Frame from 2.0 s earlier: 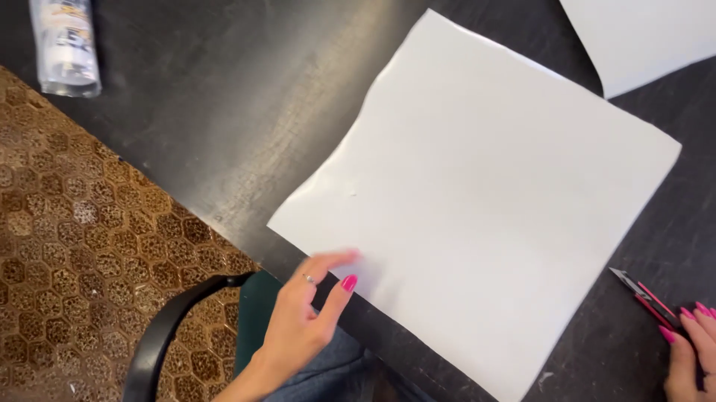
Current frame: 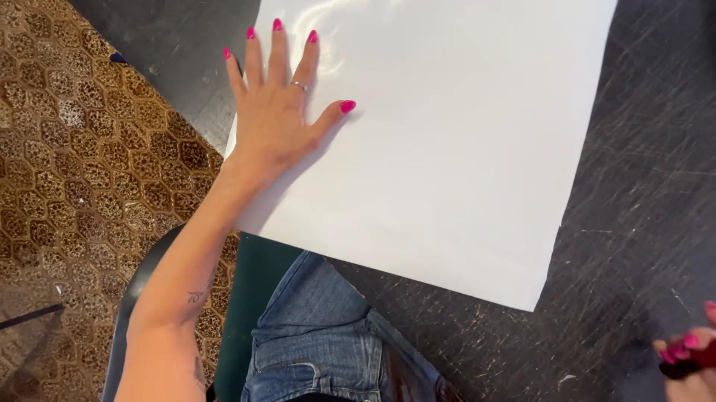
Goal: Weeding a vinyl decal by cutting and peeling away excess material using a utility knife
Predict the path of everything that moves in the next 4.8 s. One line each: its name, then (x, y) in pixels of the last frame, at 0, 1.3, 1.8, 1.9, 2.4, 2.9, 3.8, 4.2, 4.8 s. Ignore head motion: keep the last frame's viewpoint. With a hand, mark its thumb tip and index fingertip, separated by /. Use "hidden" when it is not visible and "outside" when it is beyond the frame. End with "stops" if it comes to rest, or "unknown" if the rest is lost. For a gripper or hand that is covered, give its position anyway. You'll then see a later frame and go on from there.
glossy white square vinyl sheet: (420, 109) (428, 116) (440, 124) stops
red and black utility knife: (691, 360) (586, 172) (548, 111) (548, 66) outside outside (497, 42) (498, 77) (576, 96)
left hand: (350, 102)/(312, 30) (375, 103)/(334, 40) (423, 78)/outside (447, 59)/outside (486, 7)/outside (480, 7)/outside (484, 9)/outside (481, 9)/outside (493, 11)/outside
right hand: (705, 340)/(712, 305) (575, 152)/(570, 141) (544, 138)/(550, 88) (544, 100)/(547, 53) (529, 14)/outside (514, 16)/outside (502, 76)/(510, 33) (500, 107)/(512, 67) (566, 101)/(534, 61)

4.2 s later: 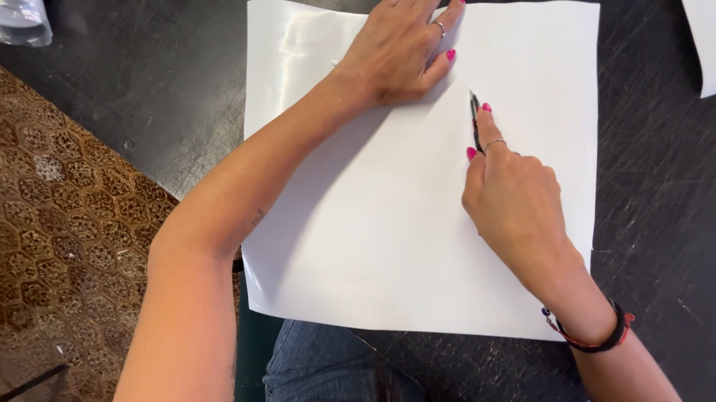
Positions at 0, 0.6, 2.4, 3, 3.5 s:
red and black utility knife: (478, 138) (540, 150) (543, 259) (533, 244) (481, 253)
left hand: (450, 56)/(455, 6) (463, 59)/(441, 44) unknown
right hand: (483, 157)/(489, 113) (549, 155)/(511, 111) (548, 276)/(517, 218) (539, 264)/(506, 220) (487, 293)/(490, 241)

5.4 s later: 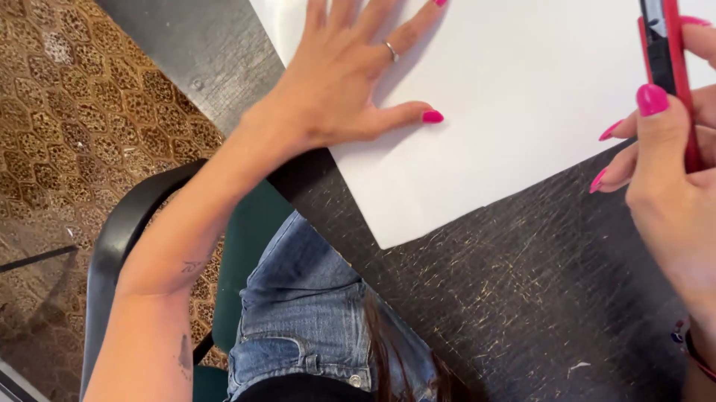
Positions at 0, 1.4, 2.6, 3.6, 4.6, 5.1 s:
glossy white square vinyl sheet: (492, 33) (489, 4) outside stops
red and black utility knife: (668, 73) (627, 83) (526, 72) (531, 109) (535, 168) (599, 185)
left hand: (439, 111)/outside (472, 58)/outside (469, 68)/outside (475, 77)/outside (476, 84)/outside unknown
right hand: (661, 88)/(685, 26) (628, 114)/(645, 61) (550, 111)/(528, 41) (556, 156)/(545, 89) (541, 203)/(542, 149) (635, 210)/(554, 182)

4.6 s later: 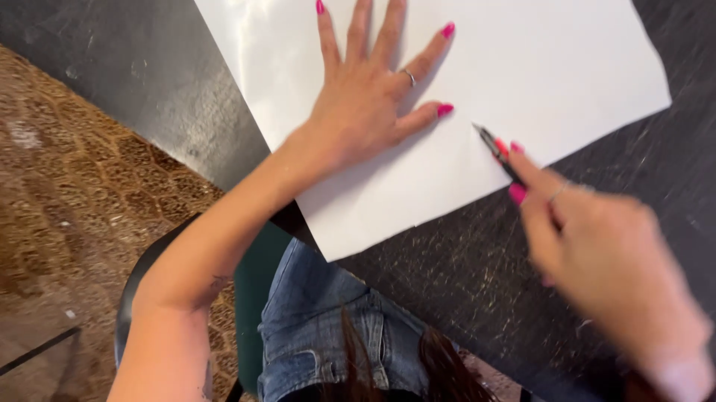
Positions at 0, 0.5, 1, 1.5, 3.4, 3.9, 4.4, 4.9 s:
glossy white square vinyl sheet: (431, 56) (431, 56) (431, 56) (431, 56) (476, 67) (457, 60) (459, 54) (438, 97)
red and black utility knife: (514, 171) (569, 175) (510, 204) (512, 204) outside (545, 17) (576, 18) outside
right hand: (526, 200)/(515, 154) (602, 190)/(532, 179) (500, 239)/(509, 172) (511, 239)/(518, 169) (711, 129)/(712, 93) (493, 44)/(521, 30) (544, 41)/(569, 26) outside

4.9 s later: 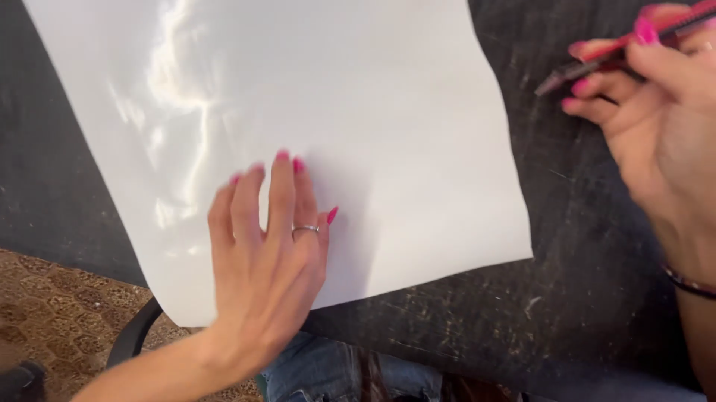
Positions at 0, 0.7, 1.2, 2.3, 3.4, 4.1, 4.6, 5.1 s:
glossy white square vinyl sheet: (285, 117) (333, 89) (300, 59) (327, 99) (357, 73) (373, 75) stops
red and black utility knife: (640, 45) outside outside (522, 231) (521, 205) stops
left hand: (319, 196)/(291, 153) (527, 114)/(533, 44) (513, 99)/(514, 57) (555, 74)/(542, 71) (557, 68)/(558, 74) (567, 85)/(563, 87) (567, 71)/(562, 81) (552, 94)/(552, 98)
right hand: (630, 44)/(640, 29) (610, 17)/(655, 0) (610, 9)/outside (487, 208)/(532, 154) (497, 188)/(540, 113) (480, 181)/(544, 118) (487, 183)/(534, 110) (485, 187)/(533, 119)

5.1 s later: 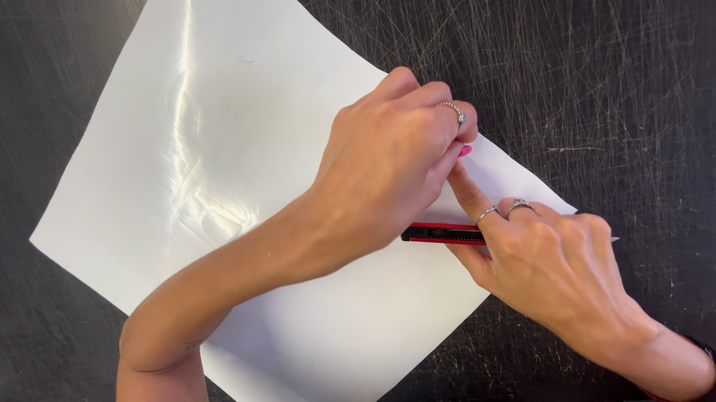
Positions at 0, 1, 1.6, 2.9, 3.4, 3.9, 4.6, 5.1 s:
glossy white square vinyl sheet: (291, 199) (291, 199) (291, 199) (304, 204) (306, 201) (283, 204) stops
red and black utility knife: (487, 236) (484, 238) (485, 241) (485, 250) (482, 250) (697, 99) (617, 88) (612, 86)
left hand: (449, 145)/(451, 150) (452, 135)/(456, 152) (461, 134)/(461, 147) (487, 143)/(476, 149) (503, 162)/(480, 173) (468, 210)/(478, 210) (453, 210)/(472, 184) (451, 200)/(474, 173)
right hand: (448, 230)/(454, 158) (449, 234)/(452, 167) (442, 232)/(457, 167) (475, 230)/(463, 179) (471, 246)/(475, 204) (647, 172)/(633, 103) (571, 104)/(590, 84) (568, 101)/(592, 79)

